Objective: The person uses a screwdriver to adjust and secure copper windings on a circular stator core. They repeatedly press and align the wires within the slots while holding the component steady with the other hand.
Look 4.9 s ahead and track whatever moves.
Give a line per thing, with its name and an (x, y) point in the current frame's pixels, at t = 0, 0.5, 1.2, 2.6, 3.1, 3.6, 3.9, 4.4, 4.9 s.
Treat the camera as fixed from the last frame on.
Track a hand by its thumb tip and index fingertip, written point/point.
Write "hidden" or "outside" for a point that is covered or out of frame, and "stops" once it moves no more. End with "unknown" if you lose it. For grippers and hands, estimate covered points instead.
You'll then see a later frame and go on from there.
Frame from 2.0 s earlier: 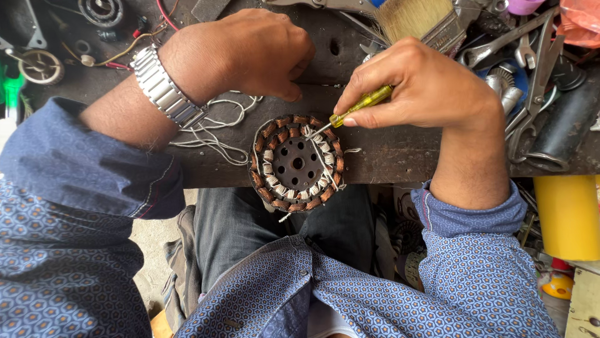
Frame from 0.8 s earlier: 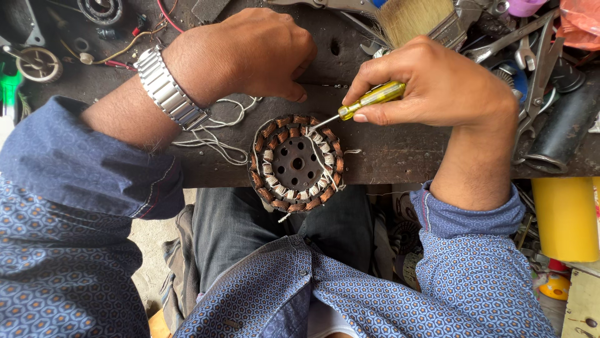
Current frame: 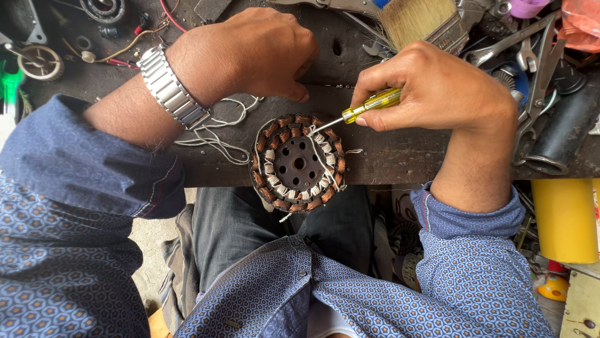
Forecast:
yellow-handled screwdriver: (356, 113) (359, 109) (360, 108) (356, 104) (360, 107) (359, 112) (354, 113) (354, 112) (329, 123)
left hand: (301, 99)/(289, 73) (301, 99)/(290, 74) (304, 100)/(292, 74) (302, 128)/(306, 116) (302, 130)/(303, 113) (302, 133)/(307, 116) (300, 132)/(304, 115) (300, 131)/(302, 115) (302, 127)/(309, 117)
right hand: (364, 122)/(357, 109) (366, 120)/(360, 106) (364, 120)/(359, 105) (363, 115)/(356, 101) (366, 118)/(357, 104) (364, 122)/(356, 108) (359, 123)/(353, 99) (361, 124)/(354, 104) (336, 135)/(337, 121)

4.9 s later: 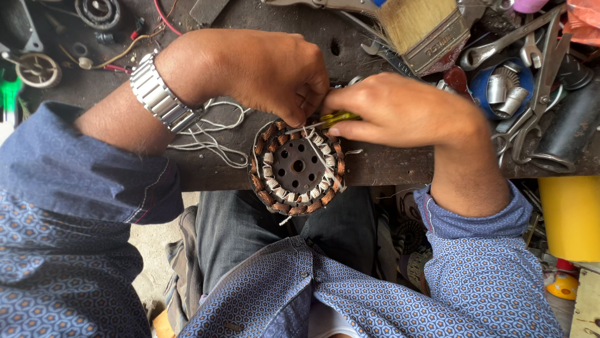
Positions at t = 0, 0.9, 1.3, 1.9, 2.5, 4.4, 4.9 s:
yellow-handled screwdriver: (326, 121) (456, 5) (419, 17) (372, 32) (387, 38) hidden hidden
circular stator with copper windings: (297, 166) (297, 166) (297, 166) (296, 160) (298, 159) (295, 162) (293, 126)
long white binding string: (214, 134) (213, 134) (219, 141) (225, 147) (218, 138) (214, 136) (206, 118)
left hand: (298, 126)/(306, 116) (357, 108)/(325, 124) unknown
right hand: (334, 133)/(335, 119) outside/(445, 5) outside (387, 40)/(394, 20) (395, 55)/(391, 27) unknown

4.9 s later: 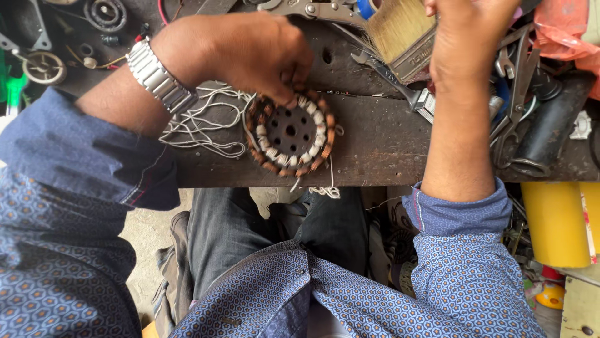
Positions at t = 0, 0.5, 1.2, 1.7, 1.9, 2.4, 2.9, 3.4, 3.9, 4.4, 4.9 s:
yellow-handled screwdriver: hidden (357, 61) (325, 83) (336, 76) (340, 69) (340, 87) (342, 90) (341, 78) (342, 64) outside outside

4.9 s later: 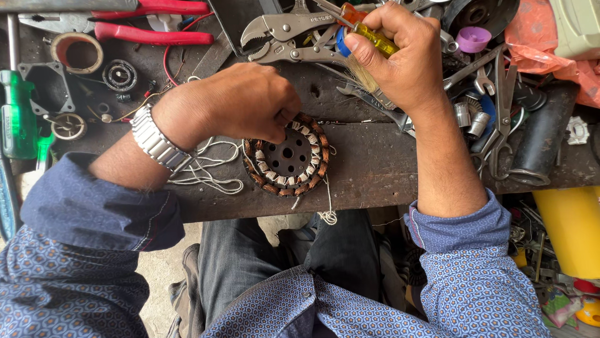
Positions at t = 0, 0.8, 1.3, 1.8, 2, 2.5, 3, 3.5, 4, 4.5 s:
yellow-handled screwdriver: (360, 30) (359, 32) (358, 33) (358, 32) (357, 32) (357, 33) (389, 12) (368, 22) stops
left hand: (278, 137)/(277, 123) (280, 135)/(281, 122) (276, 132)/(280, 121) (283, 129)/(281, 114) (281, 127)/(281, 116) (282, 131)/(283, 126) (280, 119)/(282, 110) (284, 131)/(285, 117) (284, 129)/(284, 116) (286, 123)/(285, 113)
right hand: (349, 40)/(368, 44) (347, 41)/(365, 45) (348, 42)/(363, 45) (346, 43)/(364, 45) (346, 44)/(363, 44) (345, 45)/(363, 44) (371, 15)/(381, 26) (356, 31)/(368, 35) stops

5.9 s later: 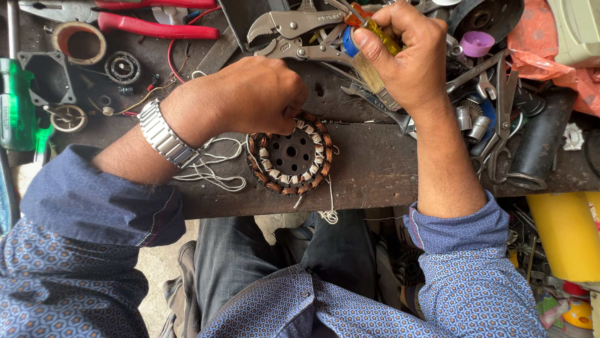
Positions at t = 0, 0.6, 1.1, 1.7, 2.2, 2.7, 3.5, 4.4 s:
yellow-handled screwdriver: (368, 24) (366, 26) (365, 28) (365, 28) (364, 30) (363, 29) (363, 29) (361, 36)
right hand: (358, 34)/(372, 38) (356, 38)/(372, 42) (354, 39)/(370, 42) (354, 38)/(369, 42) (352, 41)/(369, 43) (351, 41)/(370, 43) (352, 41)/(369, 43) (348, 44)/(364, 44)

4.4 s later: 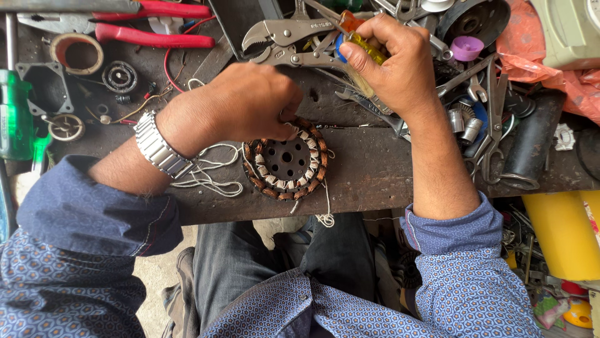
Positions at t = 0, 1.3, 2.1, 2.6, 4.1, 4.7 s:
yellow-handled screwdriver: (355, 39) (347, 44) (347, 45) (343, 48) (340, 58) (333, 67)
long white binding string: (209, 170) (204, 164) (208, 167) (199, 159) (213, 158) (210, 162)
left hand: (288, 131)/(280, 117) (286, 141)/(278, 117) (295, 128)/(294, 119) (293, 150)/(282, 122) outside (300, 69)/(297, 41)
right hand: (343, 48)/(359, 48) (334, 52)/(348, 42) (335, 53)/(349, 44) (331, 62)/(344, 51) (327, 73)/(333, 63) (323, 80)/(331, 62)

